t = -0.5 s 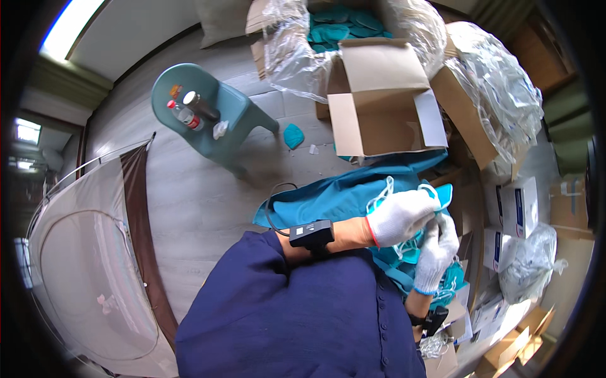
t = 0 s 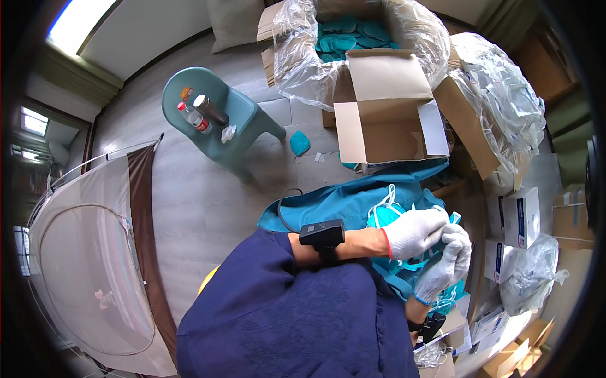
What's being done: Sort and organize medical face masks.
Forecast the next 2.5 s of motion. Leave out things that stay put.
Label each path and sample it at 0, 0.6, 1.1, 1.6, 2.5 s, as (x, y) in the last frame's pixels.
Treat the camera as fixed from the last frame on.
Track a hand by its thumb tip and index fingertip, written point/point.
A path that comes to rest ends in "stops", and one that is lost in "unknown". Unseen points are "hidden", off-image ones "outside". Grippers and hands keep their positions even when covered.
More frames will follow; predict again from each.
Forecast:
teal face mask with white straps: (445, 223) (436, 187) (441, 197) (423, 163) (436, 182)
left hand: (443, 236)/(442, 231) (425, 182)/(418, 185) (429, 205)/(427, 201) (404, 141)/(409, 147) (419, 197)/(422, 189)
right hand: (457, 241)/(445, 240) (469, 250)/(467, 243) (429, 235)/(434, 231) (429, 249)/(432, 253) (451, 207)/(448, 202)

